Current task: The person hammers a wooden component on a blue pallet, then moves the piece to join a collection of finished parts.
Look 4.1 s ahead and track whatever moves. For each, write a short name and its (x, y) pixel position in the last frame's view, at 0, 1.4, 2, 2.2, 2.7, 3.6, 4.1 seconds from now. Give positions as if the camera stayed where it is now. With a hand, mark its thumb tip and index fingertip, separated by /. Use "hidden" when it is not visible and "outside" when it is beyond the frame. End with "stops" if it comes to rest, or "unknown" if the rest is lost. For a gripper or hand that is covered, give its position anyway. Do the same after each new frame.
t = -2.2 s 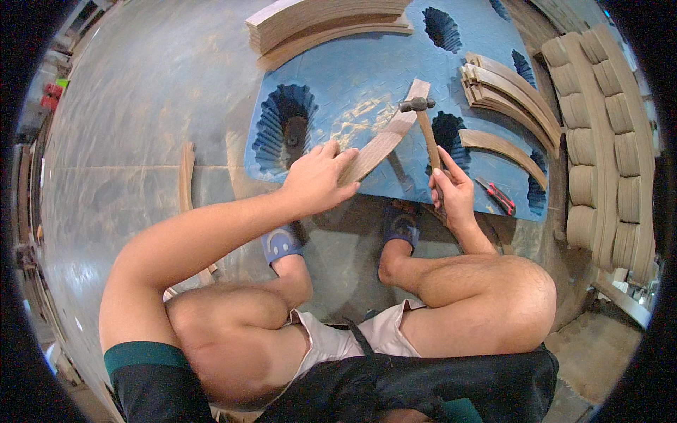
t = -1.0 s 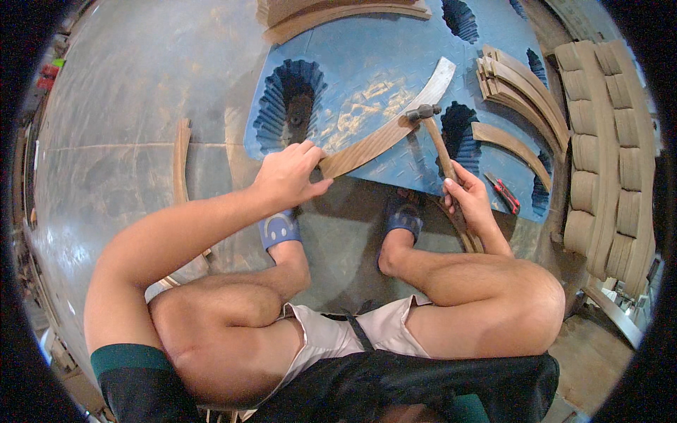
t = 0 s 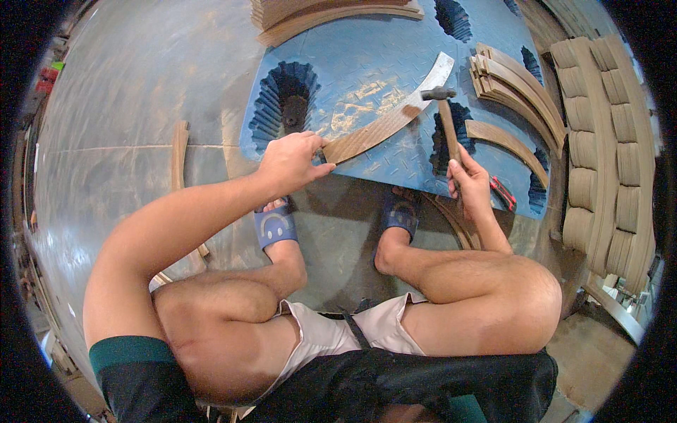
wooden-handled hammer: (450, 132) (425, 150) (447, 134) (420, 136) (427, 135) (385, 171) (373, 181)
curved wooden slat: (394, 119) (395, 110) (396, 106) (384, 109) (393, 111) stops
left hand: (330, 166)/(322, 147) (335, 166)/(322, 149) (342, 172)/(326, 152) (336, 175)/(319, 155) (338, 177)/(321, 157) (338, 179)/(319, 161) (331, 178)/(317, 161)
right hand: (450, 162)/(452, 143) (433, 184)/(437, 169) (450, 168)/(452, 158) (437, 169)/(431, 161) (431, 163)/(422, 159) (412, 195)/(407, 173) (408, 202)/(403, 177)

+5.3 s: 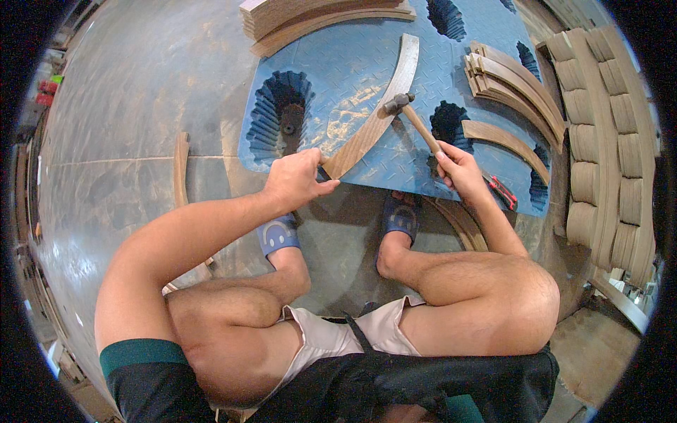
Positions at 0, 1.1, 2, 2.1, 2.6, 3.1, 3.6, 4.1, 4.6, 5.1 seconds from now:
wooden-handled hammer: (422, 130) (373, 176) (395, 161) (405, 153) (413, 148) (385, 168) (397, 156) (370, 183) (424, 129) (391, 152)
right hand: (435, 153)/(430, 143) (409, 202)/(397, 177) (417, 198)/(411, 168) (421, 193)/(418, 163) (426, 188)/(423, 160) (415, 199)/(406, 172) (421, 194)/(413, 166) (409, 210)/(393, 189) (440, 172)/(439, 145) (418, 186)/(410, 161)

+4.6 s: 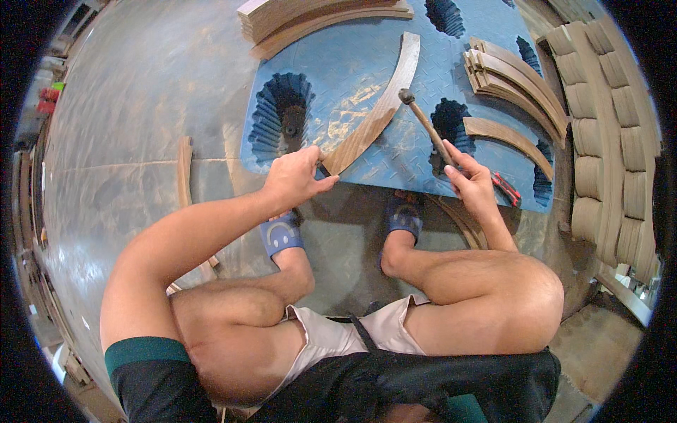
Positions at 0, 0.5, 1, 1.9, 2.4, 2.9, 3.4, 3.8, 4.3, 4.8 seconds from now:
wooden-handled hammer: (428, 128) (395, 151) (429, 132) (381, 169) (454, 131) (402, 152) (400, 148) (424, 126) (368, 180) (397, 155)
right hand: (445, 170)/(443, 144) (422, 185)/(414, 160) (436, 159)/(432, 143) (413, 200)/(399, 176) (457, 168)/(459, 139) (426, 186)/(417, 161) (426, 170)/(419, 150) (433, 157)/(430, 137) (406, 203)/(389, 185) (422, 191)/(413, 169)

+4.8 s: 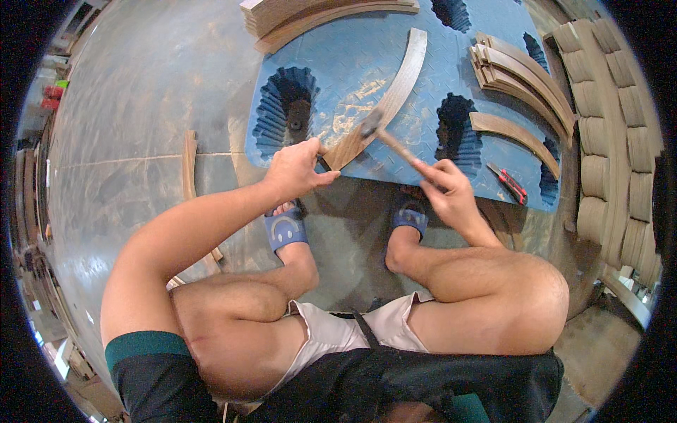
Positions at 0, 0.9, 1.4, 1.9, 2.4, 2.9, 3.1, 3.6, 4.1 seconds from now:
wooden-handled hammer: (400, 149) (411, 123) (433, 121) (441, 108) (407, 109) outside (245, 106) (221, 177) (261, 185)
curved wooden slat: (390, 104) (388, 104) (387, 104) (347, 96) (337, 100) (271, 127) (239, 155) (222, 163) (216, 164)
left hand: (336, 174)/(319, 154) (335, 173)/(318, 154) (334, 173)/(316, 157) (318, 176)/(322, 186) (330, 184)/(315, 190) (270, 195)/(279, 194) (260, 221)/(265, 217) (249, 222)/(247, 229) (245, 216)/(231, 221)
right hand: (425, 185)/(416, 164) (431, 148)/(424, 134) (449, 144)/(443, 129) (453, 140)/(449, 118) (421, 143)/(415, 116) (408, 18)/outside (284, 147)/(281, 135) (240, 201)/(242, 198) (275, 186)/(294, 186)

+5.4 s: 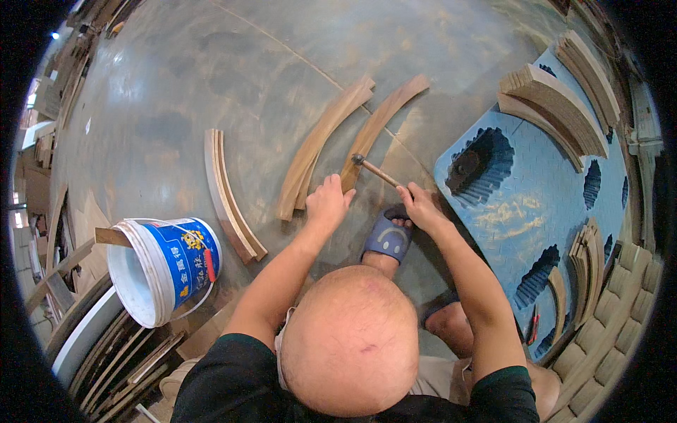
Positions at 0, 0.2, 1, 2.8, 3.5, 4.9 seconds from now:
wooden-handled hammer: (382, 174) (384, 171) (413, 158) (396, 150) (398, 148) (511, 222)
curved wooden slat: (374, 125) (375, 124) (351, 165) (348, 164) (349, 164) (316, 130)
curved wooden slat: (311, 169) (311, 169) (311, 169) (311, 169) (311, 169) (327, 130)
left hand: (353, 191)/(336, 184) (353, 191)/(336, 184) (350, 196)/(353, 165) (345, 181)/(351, 157) (347, 182)/(352, 158) (308, 157)/(301, 134)
right hand: (398, 185)/(407, 196) (399, 187)/(408, 197) (422, 179)/(424, 181) (410, 169)/(414, 179) (410, 171)/(411, 182) (526, 249)/(521, 271)

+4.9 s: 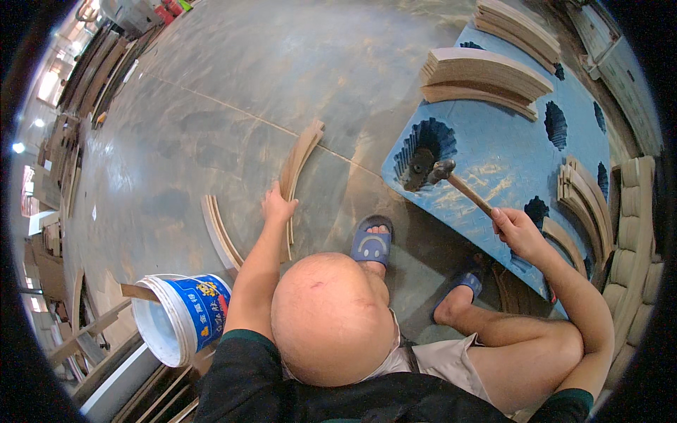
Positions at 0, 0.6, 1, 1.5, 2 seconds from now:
wooden-handled hammer: (470, 192) (465, 194) (466, 199) (439, 237) (465, 226)
curved wooden slat: (290, 178) (285, 177) (308, 175) (448, 135) (485, 94)
curved wooden slat: (285, 176) (280, 172) (287, 156) stops
curved wooden slat: (295, 174) (292, 176) (303, 154) stops
left hand: (289, 201)/(279, 184) (286, 193)/(276, 185) (311, 191)/(296, 178) (427, 148)/(440, 133) (470, 102)/(472, 100)
right hand: (493, 210)/(500, 234) (490, 211)/(497, 235) (488, 214)/(496, 238) (464, 245)/(472, 250) (485, 235)/(486, 250)

